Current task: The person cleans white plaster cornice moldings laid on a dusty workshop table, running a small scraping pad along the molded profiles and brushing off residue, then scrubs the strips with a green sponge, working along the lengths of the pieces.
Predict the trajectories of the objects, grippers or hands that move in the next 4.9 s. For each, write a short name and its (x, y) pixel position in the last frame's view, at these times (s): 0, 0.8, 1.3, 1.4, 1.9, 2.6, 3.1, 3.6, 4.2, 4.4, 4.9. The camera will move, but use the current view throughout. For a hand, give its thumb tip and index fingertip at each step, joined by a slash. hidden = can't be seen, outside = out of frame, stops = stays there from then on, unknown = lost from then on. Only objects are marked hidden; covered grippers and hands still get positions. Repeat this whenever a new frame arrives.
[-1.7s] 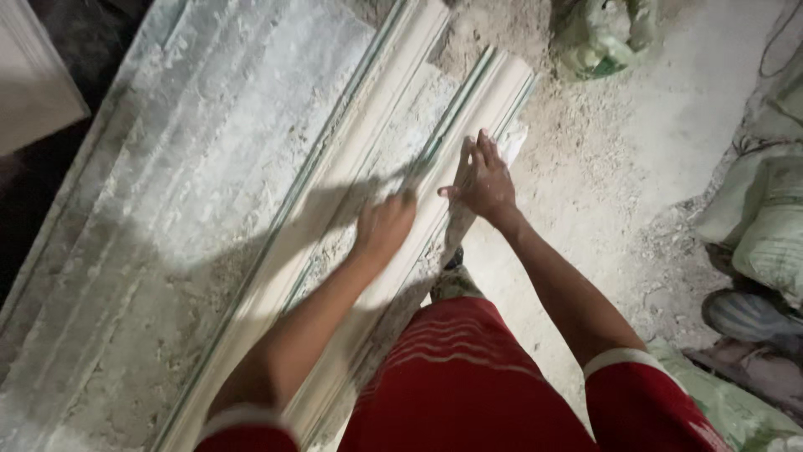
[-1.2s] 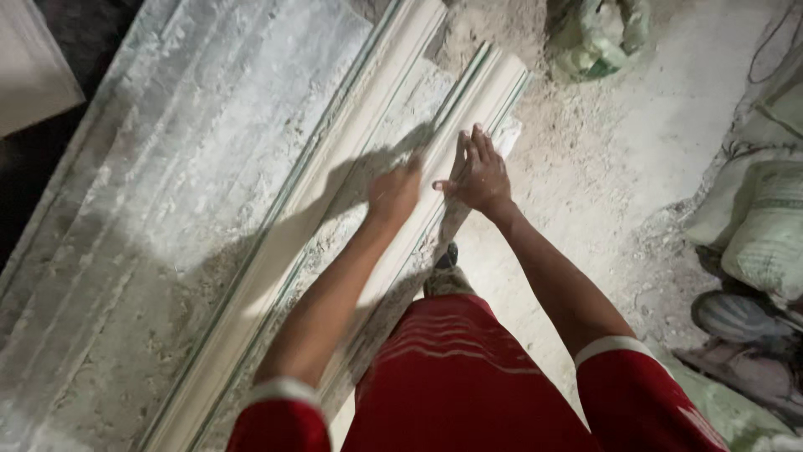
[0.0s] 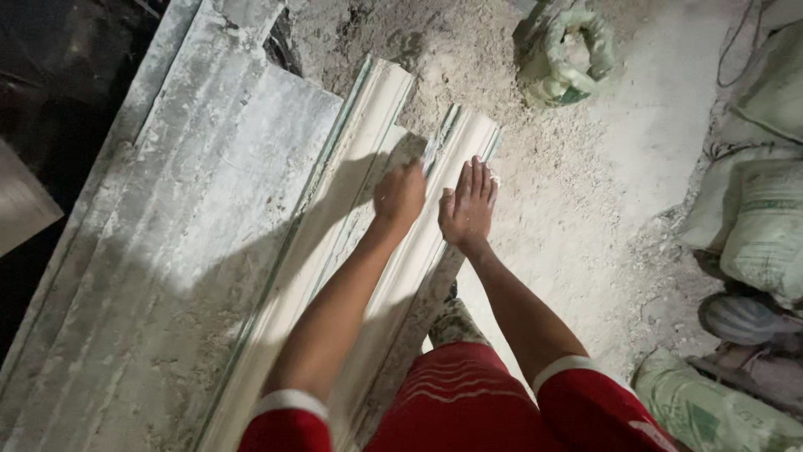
small putty knife with purple and yellow handle: (425, 158) (418, 180) (440, 131) (441, 135) (433, 142) (345, 334) outside outside outside outside outside
left hand: (412, 179)/(410, 177) (413, 197)/(410, 186) (429, 158)/(426, 151) (434, 148)/(430, 142) (432, 141)/(428, 137) (357, 358)/(337, 346) outside outside outside outside outside
right hand: (447, 187)/(470, 159) (446, 196)/(468, 167) (446, 194)/(469, 165) (446, 192)/(469, 163) (446, 194)/(469, 166) (435, 161)/(454, 133) outside outside outside outside outside

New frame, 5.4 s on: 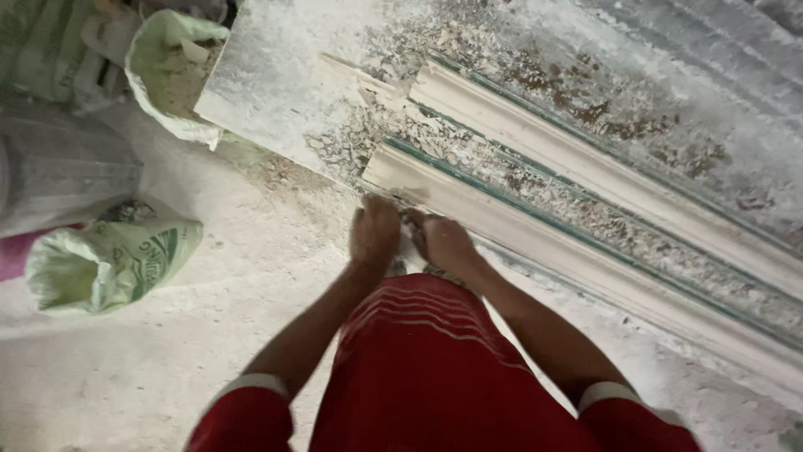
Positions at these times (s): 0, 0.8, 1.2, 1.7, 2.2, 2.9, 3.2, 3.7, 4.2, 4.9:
small putty knife with purple and yellow handle: (405, 217) (398, 208) (359, 193) (410, 190) (448, 208) (398, 206) (381, 197) (390, 205) (457, 236) (401, 210)
left hand: (405, 235)/(400, 216) (396, 219)/(388, 201) (356, 218)/(344, 207) (411, 203)/(423, 203) (437, 214)/(450, 217) (373, 209)/(389, 189) (359, 197)/(383, 193) (368, 200)/(383, 197) (424, 226)/(443, 231) (389, 212)/(407, 211)
right hand: (428, 234)/(426, 225) (420, 234)/(412, 214) (371, 223)/(374, 197) (420, 272)/(422, 237) (443, 297)/(450, 272) (505, 265)/(555, 281) (517, 267)/(565, 288) (513, 271)/(557, 287) (507, 274)/(550, 288) (500, 269)/(544, 286)

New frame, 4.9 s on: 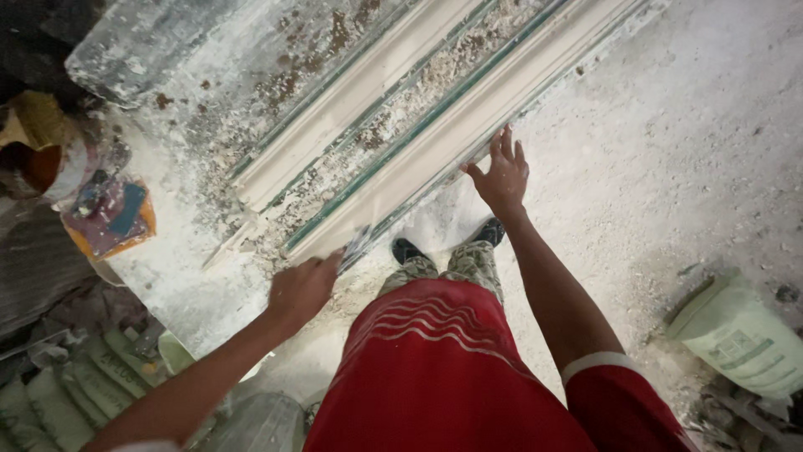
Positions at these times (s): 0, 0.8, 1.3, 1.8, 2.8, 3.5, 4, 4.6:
small putty knife with purple and yellow handle: (350, 250) (461, 151) (487, 123) (461, 144) (501, 115) (511, 117) (503, 115) (507, 111)
left hand: (346, 263)/(355, 244) (445, 172)/(444, 167) (471, 147)/(468, 139) (443, 161)/(452, 141) (477, 143)/(484, 125) (496, 130)/(499, 118) (488, 123)/(493, 111) (493, 119)/(496, 108)
right hand: (462, 168)/(500, 130) (462, 168)/(495, 133) (464, 173)/(486, 141) (517, 112)/(553, 74) (512, 128)/(536, 97) (572, 89)/(614, 50) (578, 66)/(630, 20) (576, 66)/(627, 21)

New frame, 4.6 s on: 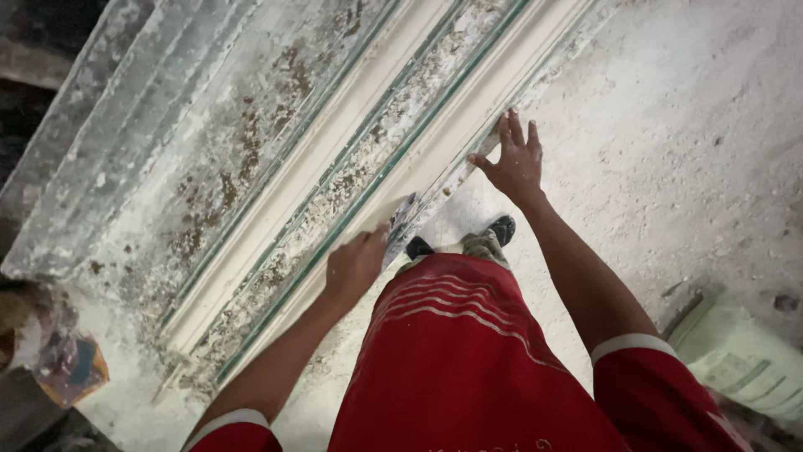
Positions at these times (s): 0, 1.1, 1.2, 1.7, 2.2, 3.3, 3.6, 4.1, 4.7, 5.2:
small putty knife with purple and yellow handle: (397, 226) (459, 163) (464, 160) (481, 113) (514, 75) (486, 99) outside (572, 9) outside (504, 114)
left hand: (382, 238)/(387, 223) (434, 189)/(435, 180) (437, 183)/(441, 169) (457, 144)/(457, 134) (490, 124)/(485, 106) (480, 108)/(477, 103) (565, 17)/(558, 23) (549, 36)/(544, 35) outside (491, 139)/(500, 110)
right hand: (468, 159)/(506, 112) (475, 163)/(499, 119) (479, 160)/(501, 118) (492, 137)/(514, 98) (502, 123)/(518, 90) (517, 100)/(536, 64) (574, 71)/(574, 62) outside outside outside

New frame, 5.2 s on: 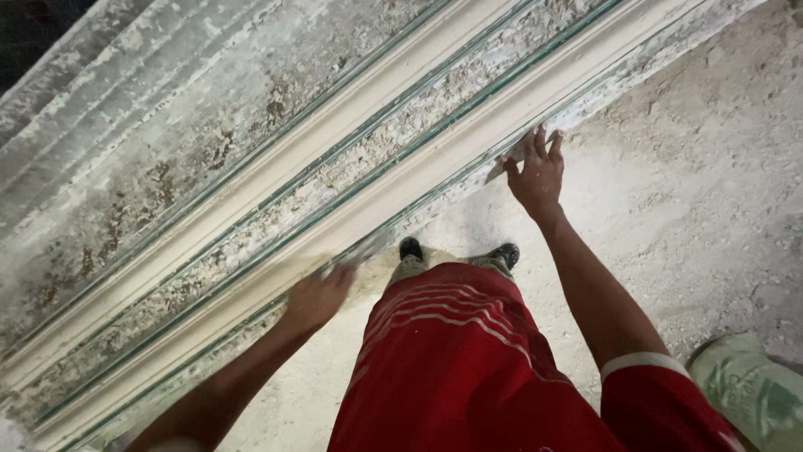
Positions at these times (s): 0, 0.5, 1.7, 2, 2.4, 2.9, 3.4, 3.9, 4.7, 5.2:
small putty knife with purple and yellow handle: (360, 256) (419, 211) (471, 171) (552, 123) (411, 192) (420, 187) (536, 99) (563, 92) (533, 127) (549, 125)
left hand: (341, 276)/(357, 253) (403, 231)/(411, 211) (461, 185)/(464, 172) (526, 142)/(526, 140) (410, 203)/(415, 184) (399, 207)/(414, 187) (519, 120)/(516, 113) (536, 113)/(531, 114) (516, 145)/(528, 116) (541, 129)/(545, 105)
right hand: (503, 157)/(531, 124) (501, 158)/(532, 124) (554, 114)/(586, 78) (555, 117)/(583, 78) (548, 118)/(579, 82) (551, 125)/(575, 92) (549, 128)/(568, 98) (550, 139)/(568, 113) (590, 132)/(587, 114) (611, 114)/(609, 100)

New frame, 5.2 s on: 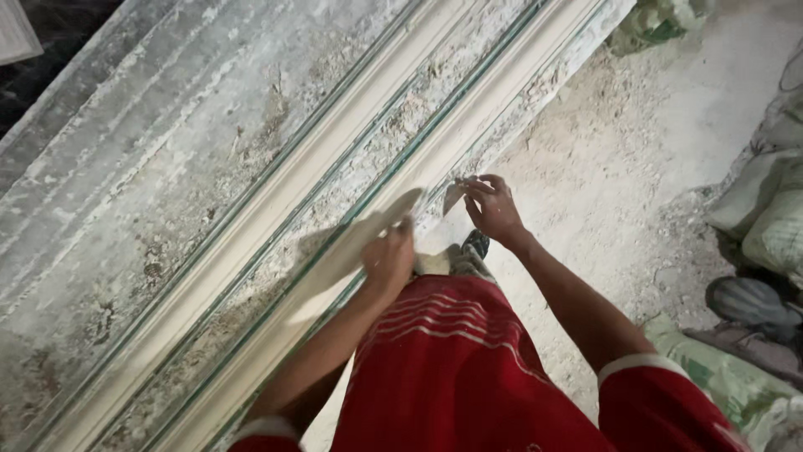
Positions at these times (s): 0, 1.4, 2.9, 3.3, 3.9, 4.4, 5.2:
small putty knife with purple and yellow handle: (417, 217) (433, 185) (449, 176) (457, 215) (500, 112) (504, 94) (514, 112)
left hand: (411, 222)/(408, 201) (425, 206)/(428, 182) (431, 209)/(436, 187) (460, 227)/(446, 223) (493, 137)/(494, 111) (502, 105)/(497, 106) (502, 123)/(498, 114)
right hand: (465, 198)/(459, 187) (457, 173)/(477, 120) (483, 163)/(493, 129) (536, 174)/(542, 178) (557, 147)/(558, 140) (534, 105)/(557, 63) (551, 108)/(555, 97)

